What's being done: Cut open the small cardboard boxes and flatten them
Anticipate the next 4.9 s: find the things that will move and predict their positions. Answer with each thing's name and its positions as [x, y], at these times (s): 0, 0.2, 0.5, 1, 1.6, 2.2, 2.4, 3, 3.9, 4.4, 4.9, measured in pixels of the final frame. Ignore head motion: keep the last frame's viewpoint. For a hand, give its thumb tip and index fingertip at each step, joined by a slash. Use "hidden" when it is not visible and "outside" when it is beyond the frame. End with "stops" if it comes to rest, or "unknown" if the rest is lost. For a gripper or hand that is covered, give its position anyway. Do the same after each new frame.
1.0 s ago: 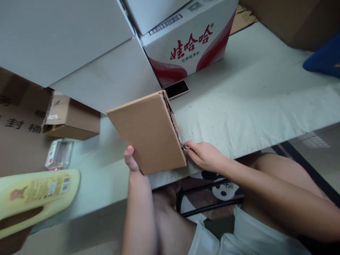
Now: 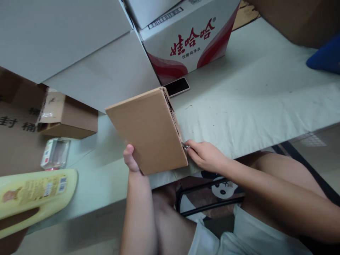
small brown cardboard box with torn flaps: [149, 131] [149, 131] [150, 131] [151, 130] [151, 130] [152, 129] [154, 130] [155, 130] [148, 127] [154, 123] [161, 119]
silver and white utility knife: [186, 146] [186, 146] [187, 147] [187, 147] [188, 148] [189, 148] [191, 150] [191, 149] [189, 137] [202, 135] [211, 138]
left hand: [128, 144]/[133, 129] [127, 144]/[133, 128] [128, 143]/[135, 128] [129, 144]/[135, 128] [129, 144]/[134, 127] [130, 143]/[136, 126] [133, 144]/[137, 127] [134, 142]/[139, 127] [121, 142]/[131, 128] unknown
right hand: [188, 149]/[186, 149] [188, 149]/[186, 149] [188, 149]/[186, 149] [188, 150]/[188, 151] [188, 150]/[188, 152] [189, 151]/[189, 153] [191, 153]/[190, 154] [190, 153]/[190, 156] [190, 141]/[196, 148] [193, 142]/[194, 141] [196, 145]/[189, 123]

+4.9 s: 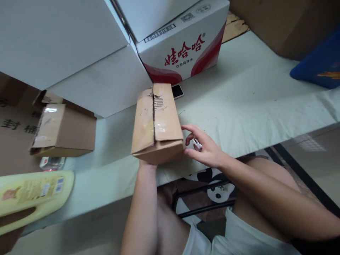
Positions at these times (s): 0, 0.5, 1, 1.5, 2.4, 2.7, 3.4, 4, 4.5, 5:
small brown cardboard box with torn flaps: [153, 126] [160, 122] [151, 125] [160, 121] [159, 120] [159, 119] [158, 119] [156, 119] [146, 120] [149, 119]
silver and white utility knife: [197, 143] [191, 139] [189, 137] [190, 136] [191, 135] [191, 135] [191, 137] [189, 139] [189, 142] [186, 133]
right hand: [183, 150]/[178, 129] [178, 146]/[178, 123] [181, 143]/[178, 134] unknown

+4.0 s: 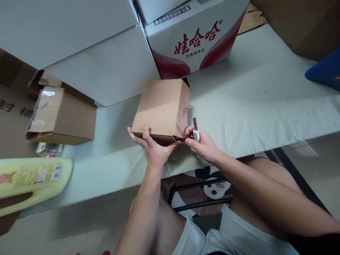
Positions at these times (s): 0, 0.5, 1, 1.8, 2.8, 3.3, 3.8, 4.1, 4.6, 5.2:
small brown cardboard box with torn flaps: [162, 111] [151, 111] [154, 110] [159, 109] [157, 115] [157, 116] [160, 115] [161, 115] [160, 115] [158, 116]
silver and white utility knife: [196, 134] [195, 137] [193, 127] [199, 122] [196, 128] stops
left hand: [180, 142]/[146, 124] [159, 139]/[130, 129] unknown
right hand: [184, 140]/[187, 136] [189, 132]/[185, 133] [187, 133]/[185, 129] [191, 127]/[188, 121] [191, 133]/[189, 129] [192, 135]/[189, 132] [192, 135]/[190, 132] [194, 134]/[192, 131] stops

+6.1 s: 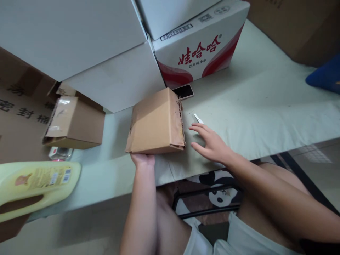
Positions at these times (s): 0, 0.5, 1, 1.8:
left hand: [130, 139]/[136, 130] [123, 144]/[134, 128] [124, 141]/[135, 130] [129, 141]/[134, 139]
right hand: [192, 143]/[188, 129] [187, 141]/[183, 124] [188, 129]/[187, 120] [183, 147]/[182, 133]

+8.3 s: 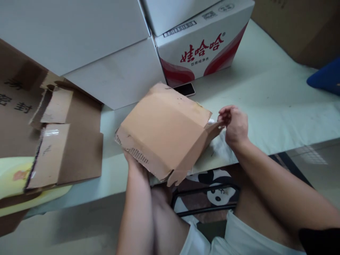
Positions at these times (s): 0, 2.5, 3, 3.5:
small brown cardboard box with torn flaps: [166, 133] hidden [189, 163] [179, 153]

